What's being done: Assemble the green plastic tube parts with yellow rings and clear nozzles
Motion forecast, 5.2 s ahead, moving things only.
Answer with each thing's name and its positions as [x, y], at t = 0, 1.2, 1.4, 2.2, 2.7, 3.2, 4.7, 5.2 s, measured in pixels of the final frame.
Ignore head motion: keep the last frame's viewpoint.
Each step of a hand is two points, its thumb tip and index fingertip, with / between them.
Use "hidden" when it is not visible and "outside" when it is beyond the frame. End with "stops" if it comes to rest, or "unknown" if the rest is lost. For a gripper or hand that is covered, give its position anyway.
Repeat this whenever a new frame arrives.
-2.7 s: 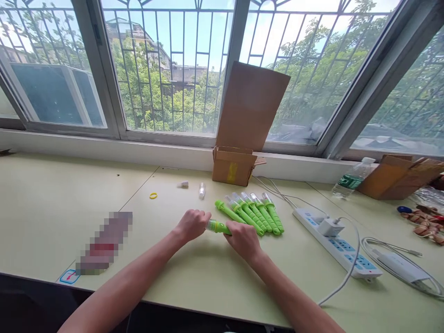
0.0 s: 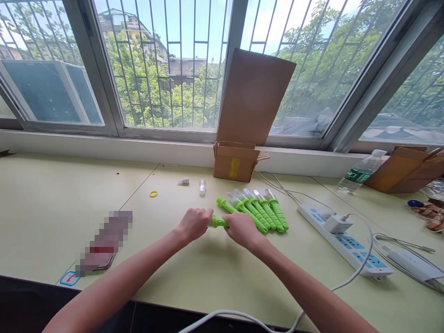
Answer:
green plastic tube with clear nozzle: [223, 223] [223, 222] [224, 221] [244, 210] [242, 213] [241, 214] [244, 218] [244, 218]
green plastic tube: [233, 211] [233, 211] [233, 211] [233, 211] [231, 216] [230, 218] [227, 226] [227, 225]
yellow ring: [153, 193] [153, 193] [153, 193] [153, 193] [153, 193] [153, 193] hidden [199, 201]
left hand: [203, 223]/[206, 221] [204, 218]/[206, 219] [206, 207]/[212, 207] [223, 218]/[224, 206] [221, 217]/[225, 207] [220, 218]/[224, 208] [170, 197]/[176, 192] [195, 200]/[201, 198]
right hand: [229, 224]/[229, 228] [228, 223]/[228, 225] [225, 223]/[227, 224] [243, 213]/[246, 210] [239, 214]/[242, 216] [240, 212]/[240, 211] [224, 228]/[223, 218] [224, 228]/[223, 218]

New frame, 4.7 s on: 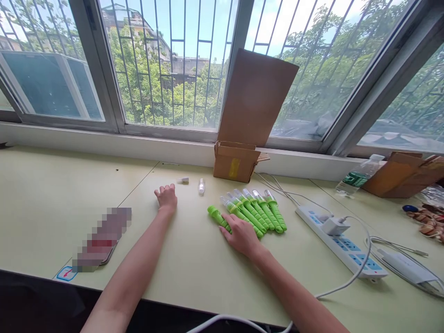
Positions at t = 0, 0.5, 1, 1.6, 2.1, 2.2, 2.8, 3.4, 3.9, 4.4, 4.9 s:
yellow ring: hidden [199, 199] [203, 202] [209, 206] [210, 202] [209, 201] [215, 205] [217, 211] [221, 208] [224, 206] [225, 205]
left hand: [170, 195]/[175, 190] [195, 198]/[200, 197] [199, 203]/[198, 206] [210, 203]/[209, 206] [210, 199]/[208, 203] [211, 199]/[208, 202] [219, 209]/[215, 208] [220, 218]/[215, 215] [222, 215]/[219, 212] [225, 213]/[221, 210] [226, 211]/[220, 209]
right hand: [223, 227]/[222, 217] [223, 227]/[222, 217] [222, 227]/[222, 217] [222, 225]/[221, 217] [224, 221]/[222, 212] [224, 221]/[222, 212] [223, 225]/[223, 207] [223, 228]/[217, 207] [225, 222]/[222, 204] [225, 219]/[226, 202] [225, 218]/[227, 201]

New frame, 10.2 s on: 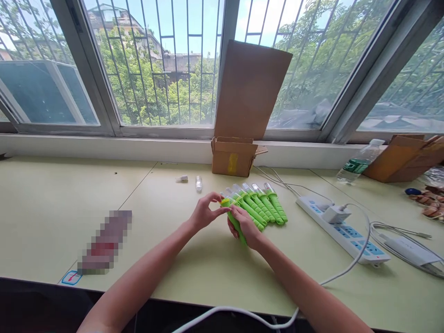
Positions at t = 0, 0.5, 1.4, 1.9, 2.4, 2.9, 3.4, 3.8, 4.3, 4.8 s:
right hand: [230, 207]/[229, 217] [231, 207]/[230, 217] [222, 217]/[225, 219] [226, 217]/[230, 220] [221, 213]/[225, 215] [222, 213]/[227, 220] [224, 213]/[224, 219] [221, 214]/[223, 214] [222, 213]/[226, 219] [224, 212]/[228, 221]

